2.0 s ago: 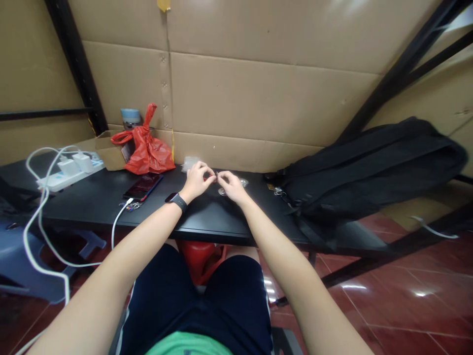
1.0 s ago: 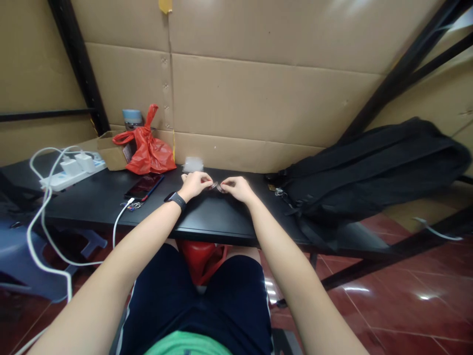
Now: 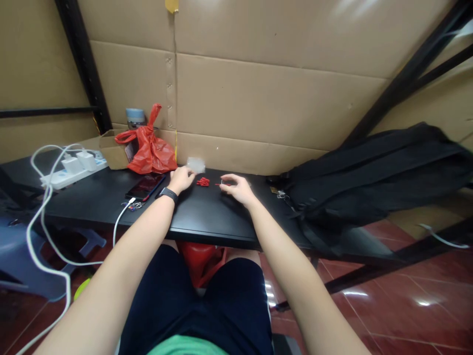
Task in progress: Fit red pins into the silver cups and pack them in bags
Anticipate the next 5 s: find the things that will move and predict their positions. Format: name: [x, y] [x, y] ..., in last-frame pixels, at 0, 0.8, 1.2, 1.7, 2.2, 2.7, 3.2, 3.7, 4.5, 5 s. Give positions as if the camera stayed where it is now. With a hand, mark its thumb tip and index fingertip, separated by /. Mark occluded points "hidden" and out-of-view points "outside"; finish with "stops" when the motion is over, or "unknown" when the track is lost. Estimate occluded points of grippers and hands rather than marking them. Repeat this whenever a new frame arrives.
silver cup: [221, 184] [229, 178] [237, 177] [236, 192] [236, 192] [237, 196] [232, 193] [230, 184] [227, 186] [226, 184]
silver cup: [222, 184] [231, 178] [238, 178] [237, 192] [237, 192] [238, 196] [233, 193] [231, 184] hidden hidden
small clear plastic bag: hidden [202, 164] [227, 189] [224, 186] [225, 187] stops
left hand: [196, 174]/[197, 175] [200, 169]/[202, 162] [226, 198]/[223, 199] [229, 205]/[233, 198] [228, 205]/[234, 201] [227, 206]/[234, 202] [228, 206]/[235, 203] [228, 207]/[235, 202] [223, 201]/[225, 189] [225, 200]/[225, 193]
right hand: [220, 186]/[221, 179] [228, 182]/[228, 175] [235, 182]/[235, 175] [235, 199]/[237, 192] [235, 194]/[240, 192] [239, 203]/[239, 196] [234, 200]/[235, 192] [229, 192]/[230, 184] [241, 189]/[230, 189] [235, 193]/[230, 191]

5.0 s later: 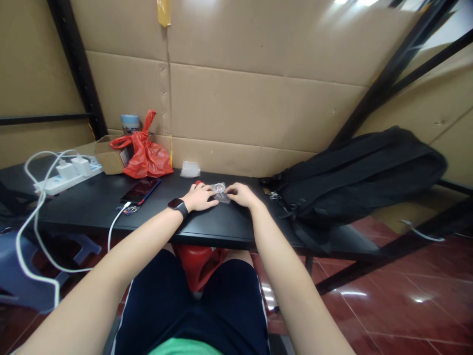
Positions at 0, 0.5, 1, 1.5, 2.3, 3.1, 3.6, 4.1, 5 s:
small clear plastic bag: [220, 192] [218, 187] [217, 190] [220, 193] [219, 194] [208, 174] stops
silver cup: hidden hidden hidden hidden hidden hidden [238, 186] [238, 179] [209, 179]
red pin: hidden hidden hidden hidden hidden hidden hidden [194, 177] [205, 180]
left hand: [219, 203]/[219, 195] [213, 192]/[210, 195] [209, 192]/[207, 192] [214, 194]/[214, 193] [211, 194]/[213, 197] [192, 189]/[193, 186] [188, 178]/[188, 179] [195, 178]/[194, 180] [207, 182]/[208, 184]
right hand: [229, 196]/[224, 194] [226, 190]/[225, 193] [225, 191]/[226, 195] [221, 200]/[215, 192] [222, 200]/[219, 193] [218, 177]/[216, 171] [236, 188]/[239, 185] [233, 180]/[237, 176] [207, 188]/[210, 181]

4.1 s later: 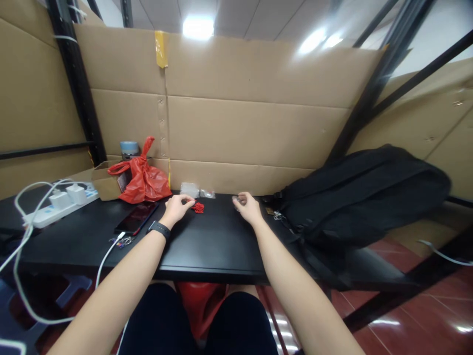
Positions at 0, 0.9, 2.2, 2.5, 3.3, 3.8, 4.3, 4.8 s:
silver cup: [239, 200] [208, 204] [220, 222] stops
silver cup: hidden hidden hidden [239, 205] [235, 198] [218, 201] [216, 203] [216, 205]
red pin: [194, 201] [204, 204] [222, 220] stops
left hand: [194, 202]/[193, 203] [207, 206]/[208, 208] [191, 208]/[194, 206] [197, 212]/[198, 213] [206, 206]/[209, 208] [213, 201]/[214, 209] [213, 203]/[215, 208] [211, 205]/[213, 208]
right hand: [234, 201]/[237, 197] [207, 213]/[210, 205] [221, 217]/[223, 219] [238, 206]/[237, 204] [235, 201]/[235, 197] [220, 210]/[223, 202] [218, 212]/[221, 205] [221, 205]/[217, 209]

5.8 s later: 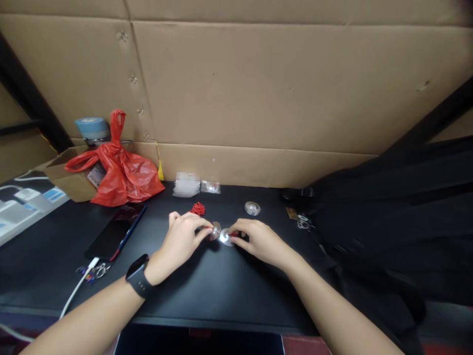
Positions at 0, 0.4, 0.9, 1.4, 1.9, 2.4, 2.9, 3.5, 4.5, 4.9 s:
silver cup: [227, 237] [223, 230] [221, 230] [226, 224] [224, 228] [225, 228] [254, 208] [252, 232] [236, 226] [230, 217]
silver cup: [214, 231] [219, 230] [221, 230] [225, 224] [224, 228] [224, 228] [253, 208] [250, 232] [235, 226] [229, 217]
red pin: [234, 234] [228, 230] [229, 232] [233, 226] [233, 228] [233, 228] [263, 211] [261, 229] hidden hidden
red pin: [211, 232] [215, 230] [217, 228] [219, 223] [218, 226] [218, 226] [246, 204] hidden hidden hidden
small clear plastic bag: hidden hidden hidden hidden hidden hidden [234, 212] [242, 220] [230, 215] [231, 217]
left hand: [212, 228]/[213, 236] [216, 228]/[216, 231] [217, 227]/[218, 230] [186, 206]/[189, 199] [186, 206]/[190, 195] [185, 204]/[189, 194] [217, 224]/[219, 214] [235, 262]/[242, 246] [233, 259]/[243, 245] [231, 257]/[240, 245]
right hand: [232, 239]/[229, 239] [229, 229]/[226, 232] [221, 238]/[219, 221] [226, 236]/[222, 218] [225, 239]/[220, 222] [227, 240]/[221, 222] [253, 219]/[250, 201] [257, 242]/[247, 229] [241, 228]/[237, 221] [237, 227]/[234, 221]

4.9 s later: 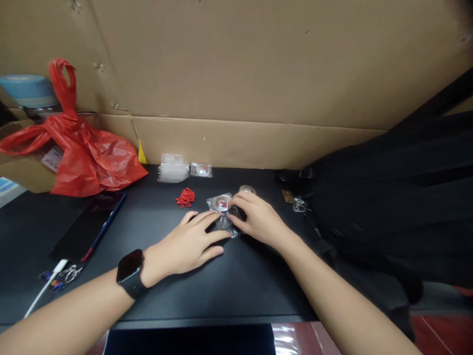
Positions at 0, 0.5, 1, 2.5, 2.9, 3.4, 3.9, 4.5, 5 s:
silver cup: [222, 204] [219, 203] [217, 216] [216, 210] hidden hidden hidden hidden hidden
small clear plastic bag: [222, 213] [221, 216] [217, 217] [213, 208] [220, 179] [221, 172] stops
left hand: [223, 249]/[232, 236] [210, 229]/[219, 212] [207, 219]/[211, 215] [196, 215]/[204, 208] unknown
right hand: [230, 215]/[226, 209] [237, 220]/[226, 217] [228, 215]/[229, 219] [224, 218]/[217, 214] [227, 187]/[224, 186] [237, 175]/[229, 171] [239, 195]/[237, 186] [239, 191]/[237, 177] [239, 184]/[247, 181]

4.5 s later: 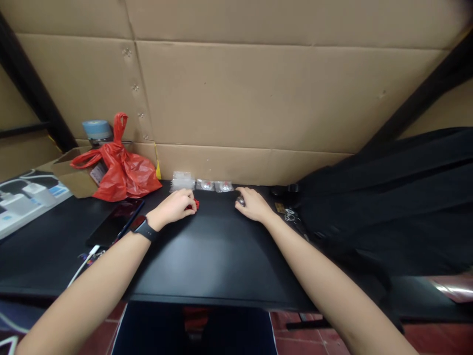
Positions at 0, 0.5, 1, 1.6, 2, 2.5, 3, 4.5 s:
silver cup: [241, 201] [241, 201] [243, 197] [206, 199] [204, 201] [216, 203] [219, 206] [230, 222]
red pin: hidden hidden [198, 200] [206, 200] [198, 214] stops
left hand: [195, 211]/[195, 212] [199, 198]/[201, 200] [199, 197]/[200, 196] [202, 196]/[204, 198] [187, 187]/[187, 189] [194, 197]/[192, 200] [194, 195]/[194, 199] [202, 202]/[203, 203]
right hand: [238, 202]/[236, 190] [237, 196]/[245, 194] [238, 194]/[244, 190] [207, 200]/[204, 195] [208, 210]/[205, 202] [220, 202]/[215, 199] [218, 209]/[215, 203] [236, 231]/[221, 223]

